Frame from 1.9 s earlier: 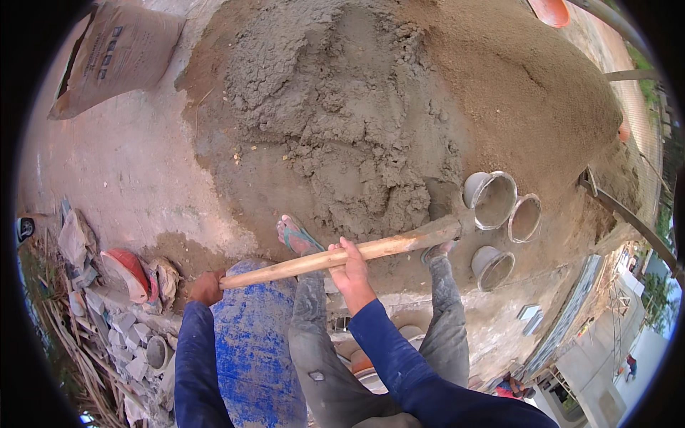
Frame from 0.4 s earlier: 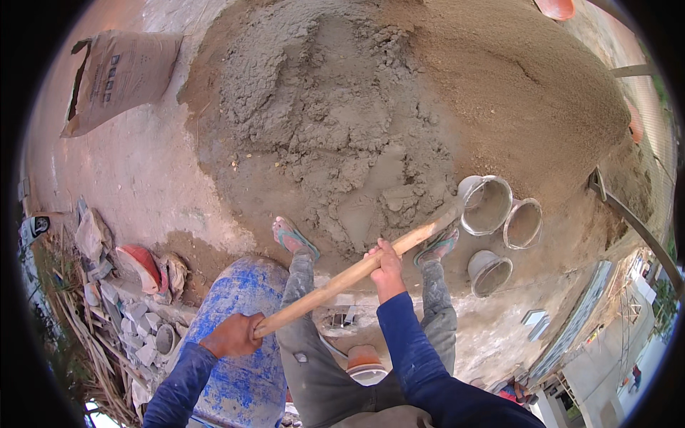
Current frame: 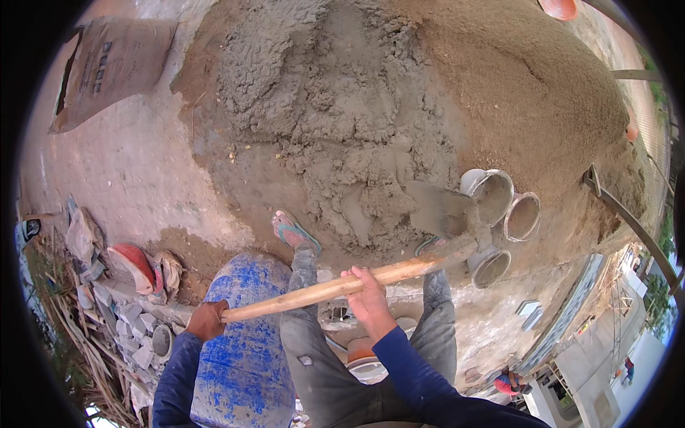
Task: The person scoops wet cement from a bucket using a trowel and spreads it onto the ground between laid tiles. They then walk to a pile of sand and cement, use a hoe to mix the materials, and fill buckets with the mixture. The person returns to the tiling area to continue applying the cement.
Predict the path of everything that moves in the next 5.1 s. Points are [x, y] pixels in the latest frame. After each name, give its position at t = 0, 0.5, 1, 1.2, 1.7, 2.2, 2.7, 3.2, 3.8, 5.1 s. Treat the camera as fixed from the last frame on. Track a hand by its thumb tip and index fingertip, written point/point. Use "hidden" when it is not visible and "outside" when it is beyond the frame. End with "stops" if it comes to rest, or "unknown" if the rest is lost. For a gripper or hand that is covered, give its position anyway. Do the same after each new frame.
hoe with wooden handle: [380, 276] [422, 180] [388, 260] [372, 265] [362, 290] [440, 191] [380, 262] [488, 288] [462, 249] [439, 288]
left hand: [226, 323]/[226, 315] [408, 332]/[403, 325] [377, 376]/[364, 367] [274, 365]/[271, 354] [218, 333]/[217, 326] [412, 317]/[406, 308] [373, 380]/[357, 369] outside/[439, 415] [332, 268]/[334, 259] outside/[409, 416]
right hand: [355, 268]/[359, 270] [408, 174]/[413, 174] [379, 228]/[380, 230] [371, 238]/[373, 243] [339, 280]/[342, 281] [431, 165]/[435, 167] [367, 232]/[369, 235] [468, 248]/[467, 252] [462, 238]/[463, 238] [418, 241]/[420, 248]

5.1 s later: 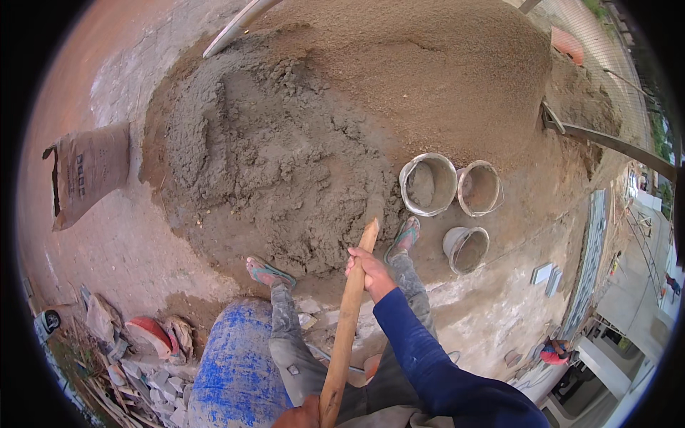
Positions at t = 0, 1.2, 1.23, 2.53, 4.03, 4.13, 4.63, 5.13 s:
hoe with wooden handle: [355, 284] [415, 293] [412, 291] [494, 252] [365, 223] [365, 228] [370, 312] [508, 292]
left hand: outside/[329, 406] [328, 348]/[324, 338] [325, 340]/[321, 330] [378, 321]/[379, 298] [369, 324]/[360, 315] [370, 321]/[361, 315] [405, 382]/[386, 372] [453, 412]/[444, 385]
right hand: [349, 248]/[353, 254] [431, 268]/[429, 272] [425, 263]/[424, 267] [480, 225]/[479, 228] [362, 193]/[368, 192] [364, 200]/[368, 200] [355, 278]/[357, 280] [478, 254]/[478, 257]

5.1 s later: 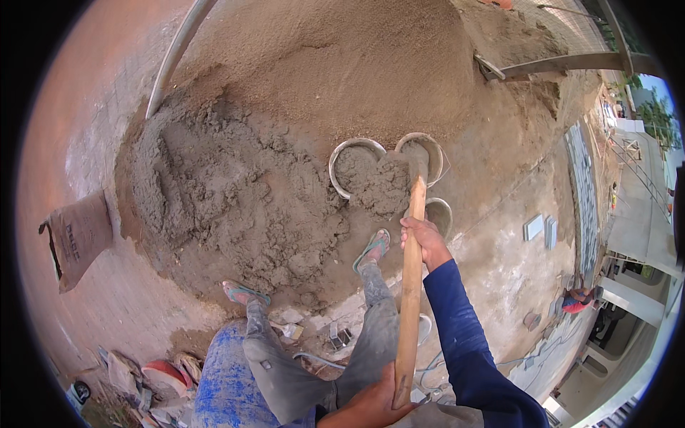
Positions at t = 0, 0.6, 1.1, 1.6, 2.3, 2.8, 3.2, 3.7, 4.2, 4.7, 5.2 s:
hoe with wooden handle: [412, 251] [420, 211] [337, 253] [258, 262] [328, 203] [328, 203] hidden hidden hidden hidden hidden
whitish mortar bucket: [355, 167] [355, 167] [355, 167] [355, 167] [351, 169] [351, 172] [353, 240] [347, 277] [456, 232] [528, 241] [540, 236]
pale orange mortar bucket: [421, 158] [421, 158] [421, 158] [421, 158] [409, 157] [460, 160] [489, 274] [431, 375] [434, 345] [480, 330] [511, 315]
left hand: [403, 396]/[388, 366] [333, 287]/[329, 283] [238, 387]/[226, 381] [214, 331]/[199, 321] [326, 192]/[324, 202] [313, 185]/[316, 191] [360, 187]/[354, 189] [404, 197]/[395, 202] [464, 219]/[459, 224] [537, 231]/[533, 232] [551, 229]/[544, 229]
right hand: [398, 221]/[401, 225] [406, 210]/[410, 210] [305, 257]/[304, 263] [376, 239]/[373, 244] [439, 164]/[430, 171] [468, 178]/[464, 193] [496, 279]/[481, 285] [454, 387]/[441, 380] [438, 377]/[432, 365] [484, 352]/[476, 343] [518, 331]/[512, 324]

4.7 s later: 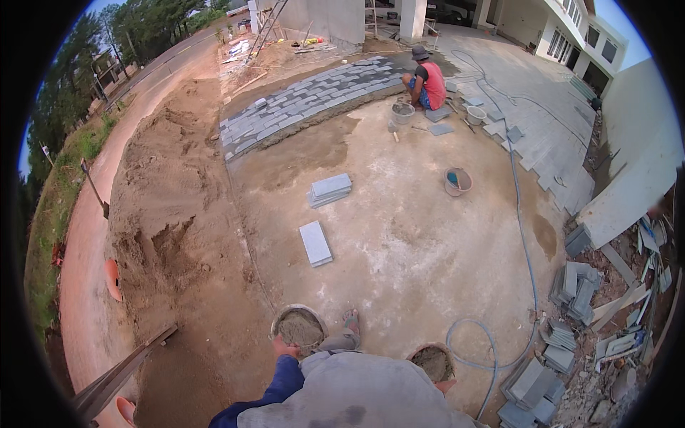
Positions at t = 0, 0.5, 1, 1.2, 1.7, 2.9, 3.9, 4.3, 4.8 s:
whitish mortar bucket: [299, 330] [306, 268] [329, 188] [328, 161] [327, 123] [332, 130] stops
pale orange mortar bucket: [431, 364] [430, 274] [423, 203] [418, 158] [387, 104] [365, 113] stops
left hand: [277, 336]/[280, 338] [288, 265]/[291, 274] [307, 188]/[310, 191] [315, 164]/[318, 166] [318, 124]/[320, 125] [325, 129]/[328, 129] [327, 150]/[325, 151] [328, 137]/[328, 142] [342, 92]/[342, 98]
right hand: [456, 378]/[444, 378] [449, 292]/[437, 299] [444, 205]/[437, 214] [435, 155]/[429, 163] [396, 98]/[394, 105] [368, 109]/[371, 112] [376, 115]/[376, 117] [383, 143]/[384, 145] [379, 113]/[380, 116]

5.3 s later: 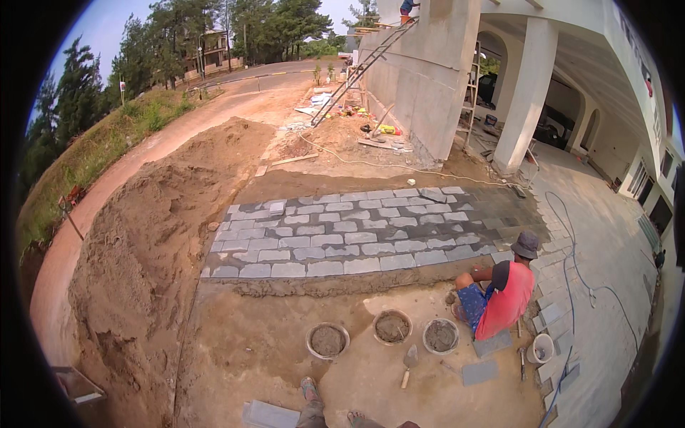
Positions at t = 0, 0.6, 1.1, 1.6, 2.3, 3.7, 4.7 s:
left hand: [302, 407]/[306, 412] outside unknown
right hand: [392, 420]/[395, 422] outside outside outside unknown

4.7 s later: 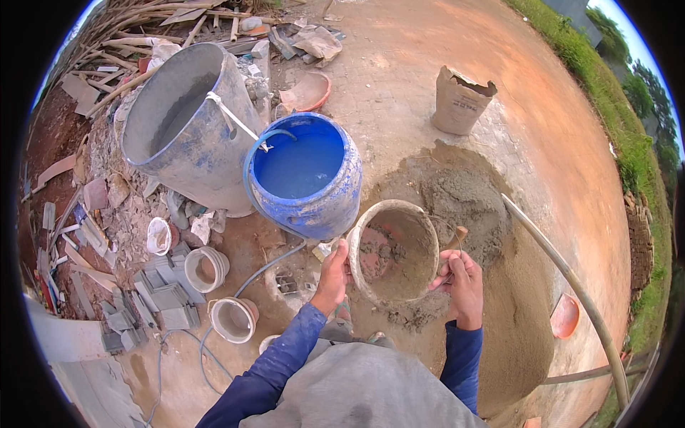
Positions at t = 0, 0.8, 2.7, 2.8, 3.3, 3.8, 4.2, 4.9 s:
cement-coated bucket with red bottom: [393, 253] [325, 155] [361, 141] [406, 171] [484, 263] [474, 353] [471, 371] [464, 374]
left hand: [338, 241]/[359, 250] [274, 199]/[276, 208] [274, 202]/[273, 206] [274, 200]/[275, 205] [280, 211]/[277, 201] [275, 191]/[273, 197] [280, 243]/[282, 257] [306, 266]/[302, 276]
right hand: [456, 257]/[444, 259] [341, 131]/[342, 134] [390, 156]/[400, 146] [435, 185]/[444, 176] [501, 311]/[509, 310] [486, 384]/[484, 383] [471, 404]/[466, 399] [466, 413]/[462, 407]

